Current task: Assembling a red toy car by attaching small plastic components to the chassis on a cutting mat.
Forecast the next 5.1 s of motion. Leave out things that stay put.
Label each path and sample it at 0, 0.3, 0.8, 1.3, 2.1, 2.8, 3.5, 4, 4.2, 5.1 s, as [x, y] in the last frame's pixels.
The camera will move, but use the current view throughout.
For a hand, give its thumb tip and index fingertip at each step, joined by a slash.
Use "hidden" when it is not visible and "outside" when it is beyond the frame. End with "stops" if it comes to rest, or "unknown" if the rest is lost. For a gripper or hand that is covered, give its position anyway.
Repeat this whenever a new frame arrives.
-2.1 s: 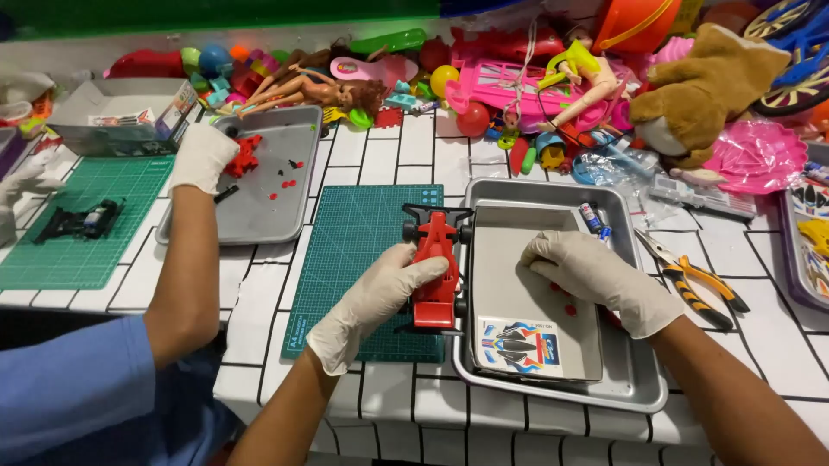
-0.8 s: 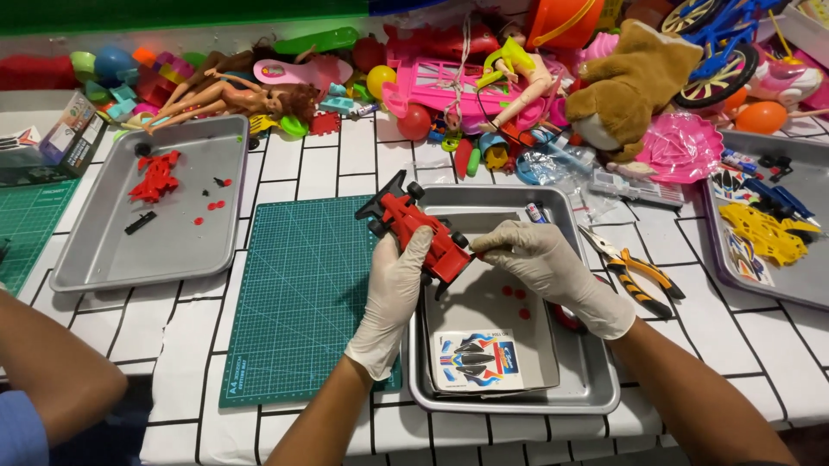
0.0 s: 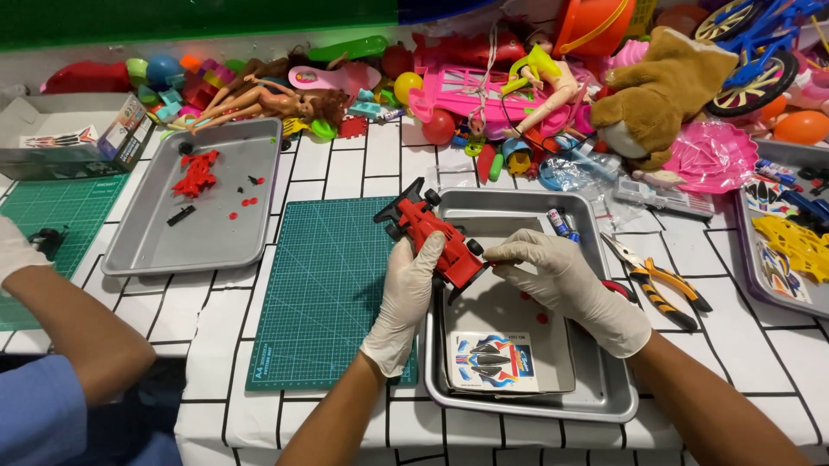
red toy race car: [435, 239] [434, 241] [431, 239] [431, 242] [352, 264] [377, 222] [374, 232] [380, 234] [381, 236] [392, 240]
small red guide roller: [487, 264] [491, 263] [491, 263] [490, 262] [394, 312] [432, 252] [429, 262] [434, 266] [432, 264] [444, 265]
left hand: [443, 231]/[442, 225] [443, 229]/[442, 223] [436, 231]/[435, 225] [441, 231]/[441, 228] [362, 254]/[364, 253] [393, 231]/[386, 203] [386, 232]/[386, 212] [389, 245]/[386, 219] [386, 242]/[392, 226] [401, 248]/[387, 225]
right hand: [493, 267]/[486, 257] [493, 266]/[487, 255] [495, 264]/[488, 250] [491, 274]/[484, 247] [505, 286]/[505, 280] [526, 320]/[530, 312] [522, 310]/[528, 305] [525, 290]/[519, 296] [529, 288]/[515, 288] [462, 264]/[453, 260]

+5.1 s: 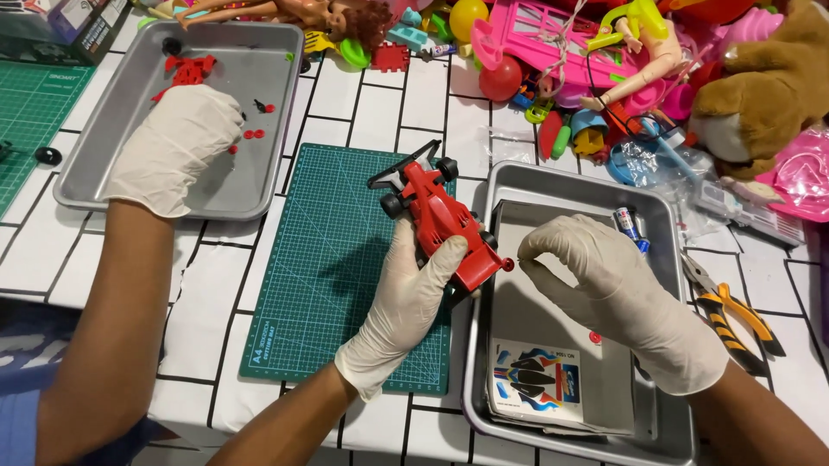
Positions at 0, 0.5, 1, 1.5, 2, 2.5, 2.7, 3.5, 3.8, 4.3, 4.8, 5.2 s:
left hand: [461, 236]/[436, 197] [473, 236]/[439, 191] [469, 239]/[435, 197] [470, 245]/[441, 210] [468, 241]/[439, 204] [467, 241]/[438, 199] [466, 240]/[438, 200] [461, 237]/[437, 199] [465, 239]/[439, 203] [466, 237]/[439, 202] [459, 237]/[448, 198] [459, 239]/[454, 206]
right hand: [525, 264]/[518, 260] [522, 269]/[513, 269] [519, 267]/[513, 268] [515, 263]/[505, 261] [517, 263]/[507, 261] [513, 264]/[505, 262] [513, 266]/[506, 264] [521, 265]/[513, 262] [519, 266]/[510, 261] [520, 259]/[511, 260] [523, 270]/[513, 253] [525, 265]/[530, 273]

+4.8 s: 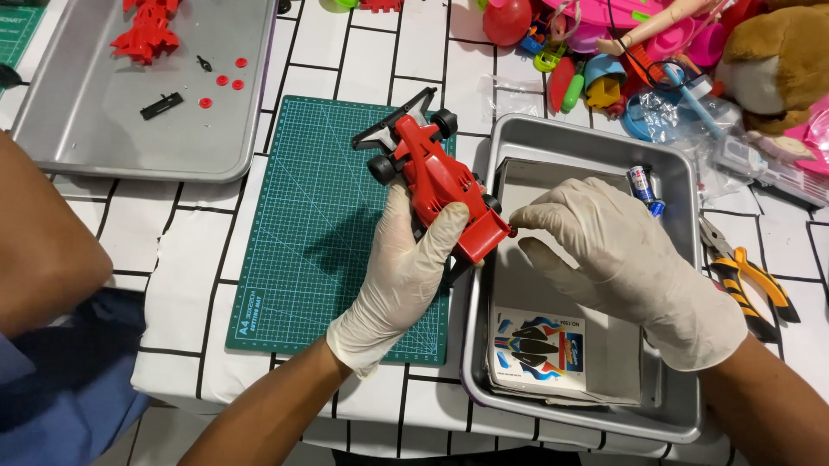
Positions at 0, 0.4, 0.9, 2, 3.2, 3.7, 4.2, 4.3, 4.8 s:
small red guide roller: [512, 232] [514, 238] hidden hidden hidden hidden [518, 255] [518, 255] [518, 238]
left hand: [460, 203]/[447, 160] [460, 206]/[454, 168] [464, 211]/[454, 179] [461, 207]/[456, 173] [460, 207]/[458, 176] [459, 208]/[459, 173] [460, 209]/[460, 177] [460, 207]/[462, 175] [455, 203]/[455, 170]
right hand: [529, 239]/[518, 221] [531, 233]/[536, 243] [530, 225]/[539, 245] [530, 242]/[539, 256] [534, 242]/[540, 258] [538, 237]/[542, 258] [550, 235]/[537, 255] [542, 237]/[543, 257] [526, 253]/[534, 229]

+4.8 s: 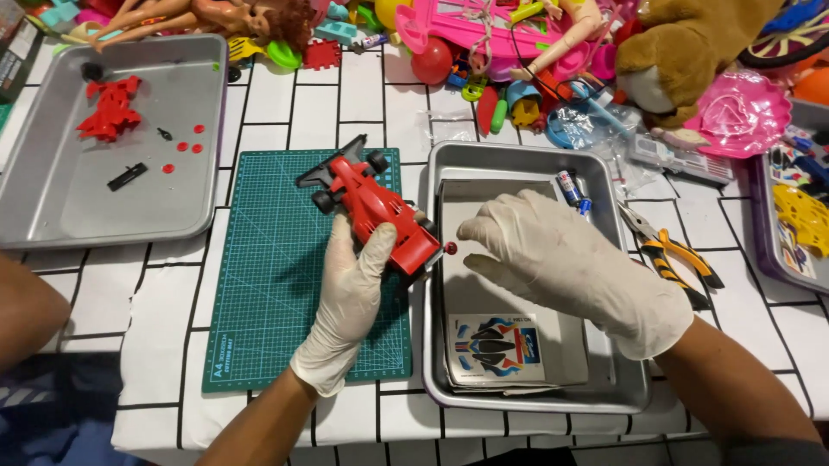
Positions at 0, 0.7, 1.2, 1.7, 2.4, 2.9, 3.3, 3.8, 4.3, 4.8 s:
red toy race car: [380, 212] [373, 200] [400, 164] [401, 183] [407, 189] stops
small red guide roller: [451, 247] [452, 216] [472, 171] [473, 176] [474, 181] [476, 182] [478, 178] [479, 183] [481, 178] [485, 176]
left hand: [389, 225]/[390, 198] [395, 216]/[375, 182] [424, 190]/[400, 153] [426, 216]/[393, 173] [430, 222]/[401, 177] [431, 223]/[402, 170] [426, 223]/[401, 173] [432, 225]/[404, 175] [430, 228]/[400, 181] [432, 229]/[399, 180]
right hand: [469, 261]/[473, 239] [561, 269]/[546, 270] [543, 265]/[538, 261] [457, 261]/[456, 254] [457, 255]/[450, 245] [456, 258]/[447, 245] [451, 256]/[444, 249] [456, 258]/[446, 253] [457, 255]/[449, 251] [464, 256]/[454, 247]

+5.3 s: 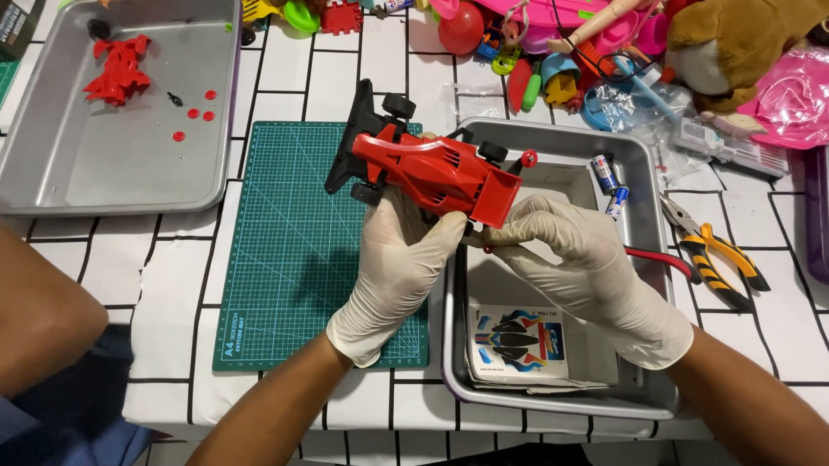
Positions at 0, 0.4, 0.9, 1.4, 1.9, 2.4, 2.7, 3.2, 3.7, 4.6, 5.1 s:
red toy race car: [434, 172] [433, 169] [433, 170] [442, 176] [438, 173] [417, 165] [424, 167] [437, 168] [438, 168] [434, 169] [440, 174]
small red guide roller: [528, 158] [519, 158] [518, 153] [522, 156] [521, 154] [507, 151] [510, 158] [507, 160] [506, 161] [507, 159] [511, 165]
left hand: [470, 211]/[432, 155] [469, 202]/[441, 153] [464, 204]/[433, 163] [475, 210]/[442, 160] [470, 210]/[439, 159] [456, 203]/[447, 177] [457, 202]/[447, 171] [459, 206]/[429, 159] [465, 203]/[432, 154] [461, 201]/[457, 175] [463, 208]/[454, 177]
right hand: [489, 240]/[485, 238] [505, 241]/[501, 238] [501, 243]/[488, 238] [493, 247]/[484, 232] [491, 243]/[487, 230] [582, 285]/[590, 280] [606, 273]/[582, 281] [611, 257]/[602, 257] [599, 264]/[585, 256] [508, 233]/[505, 233] [507, 236]/[507, 234]

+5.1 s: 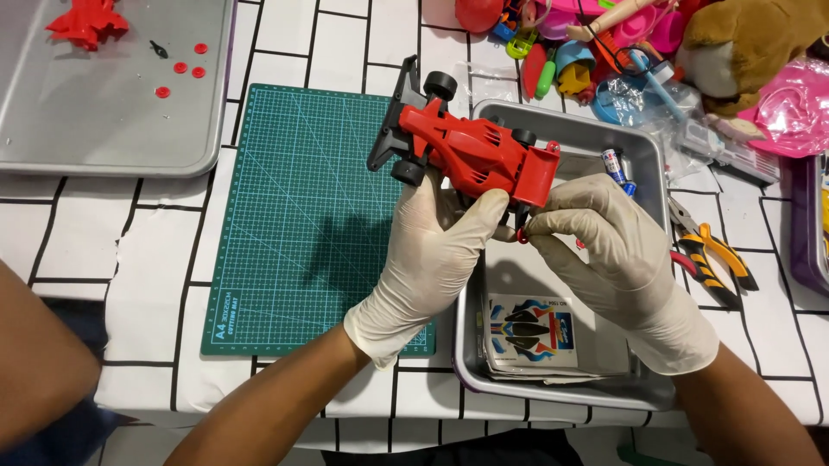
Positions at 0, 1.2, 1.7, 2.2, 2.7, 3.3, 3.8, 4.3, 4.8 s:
left hand: [497, 191]/[487, 157] [499, 192]/[488, 160] [501, 192]/[490, 159] [505, 194]/[498, 173] [505, 195]/[499, 167] stops

